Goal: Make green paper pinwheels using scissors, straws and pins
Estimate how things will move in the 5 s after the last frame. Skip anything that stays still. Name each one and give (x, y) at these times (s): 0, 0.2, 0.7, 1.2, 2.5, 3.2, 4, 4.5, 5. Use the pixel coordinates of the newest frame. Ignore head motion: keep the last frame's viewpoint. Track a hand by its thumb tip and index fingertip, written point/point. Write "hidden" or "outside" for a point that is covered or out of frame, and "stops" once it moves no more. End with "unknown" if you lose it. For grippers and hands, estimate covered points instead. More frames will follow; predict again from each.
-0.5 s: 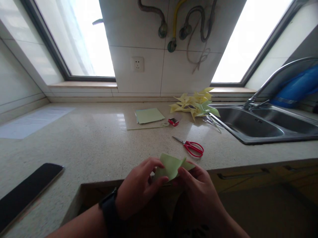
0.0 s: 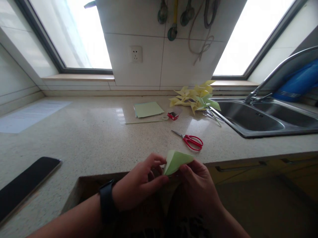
green paper square with diagonal cuts: (175, 162) (172, 162) (168, 157) (166, 160) (167, 165) (170, 164) (179, 158) (179, 153) (175, 159)
left hand: (169, 178)/(168, 166) (170, 179)/(171, 165) (163, 158)/(163, 160) (163, 157)/(161, 162) (156, 158)/(160, 163) (166, 176)/(165, 156) (163, 159)/(161, 163) (164, 161)/(165, 161) (157, 159)/(166, 162)
right hand: (180, 164)/(175, 163) (181, 166)/(177, 164) (188, 163)/(192, 152) (177, 174)/(176, 158) (179, 170)/(177, 169) (176, 169)/(177, 166) (185, 164)/(184, 160) (195, 155)/(191, 146) (192, 166)/(188, 154)

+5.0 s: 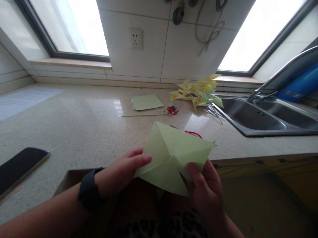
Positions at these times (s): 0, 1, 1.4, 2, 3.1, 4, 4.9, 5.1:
green paper square with diagonal cuts: (173, 157) (167, 160) (167, 160) (169, 151) (156, 140) (156, 141) (158, 139) (154, 135)
red-handled scissors: (191, 133) (191, 133) (191, 133) (191, 133) (191, 133) (193, 146) (169, 147) (166, 145)
left hand: (153, 156)/(164, 159) (159, 163)/(164, 159) (160, 163)/(163, 159) (153, 147)/(151, 138) (155, 167)/(156, 160) (153, 156)/(153, 156) (154, 148)/(151, 150) (156, 154)/(154, 155)
right hand: (191, 164)/(188, 151) (183, 160)/(178, 153) (182, 159)/(177, 150) (186, 155)/(196, 144) (181, 141)/(174, 132) (197, 152)/(200, 150) (165, 154)/(165, 155) (159, 155)/(163, 153)

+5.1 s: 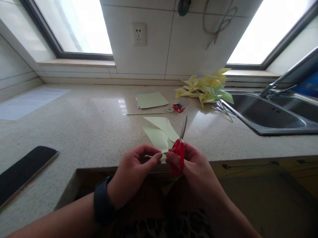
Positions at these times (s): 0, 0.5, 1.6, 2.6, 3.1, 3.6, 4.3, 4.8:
red-handled scissors: (179, 149) (179, 146) (176, 147) (175, 145) (175, 145) (175, 144) (181, 174) (180, 174)
left hand: (163, 154)/(161, 155) (162, 153)/(151, 157) (168, 157)/(163, 160) (165, 152)/(164, 156) (165, 152)/(165, 156) (163, 150)/(161, 157) (160, 147)/(158, 155) (160, 147)/(158, 155)
right hand: (166, 156)/(170, 153) (164, 154)/(171, 150) (163, 156)/(169, 152) (163, 153)/(168, 150) (162, 155)/(168, 150) (165, 150)/(171, 151) (177, 185)/(186, 188) (175, 183)/(185, 187)

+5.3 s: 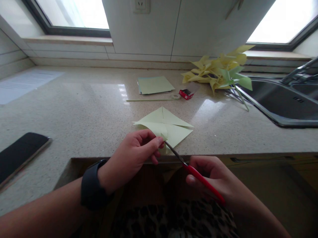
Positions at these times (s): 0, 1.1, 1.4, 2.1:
green paper square with diagonal cuts: (163, 125) (159, 124) (155, 124) (152, 124)
red-handled scissors: (192, 171) (185, 173) (180, 173) (176, 174)
left hand: (166, 138)/(163, 145) (163, 134)/(161, 145) (161, 134)/(158, 146) (160, 135)/(157, 146)
right hand: (185, 177)/(195, 181) (173, 178)/(187, 185) (168, 179)/(184, 186) (164, 177)/(180, 187)

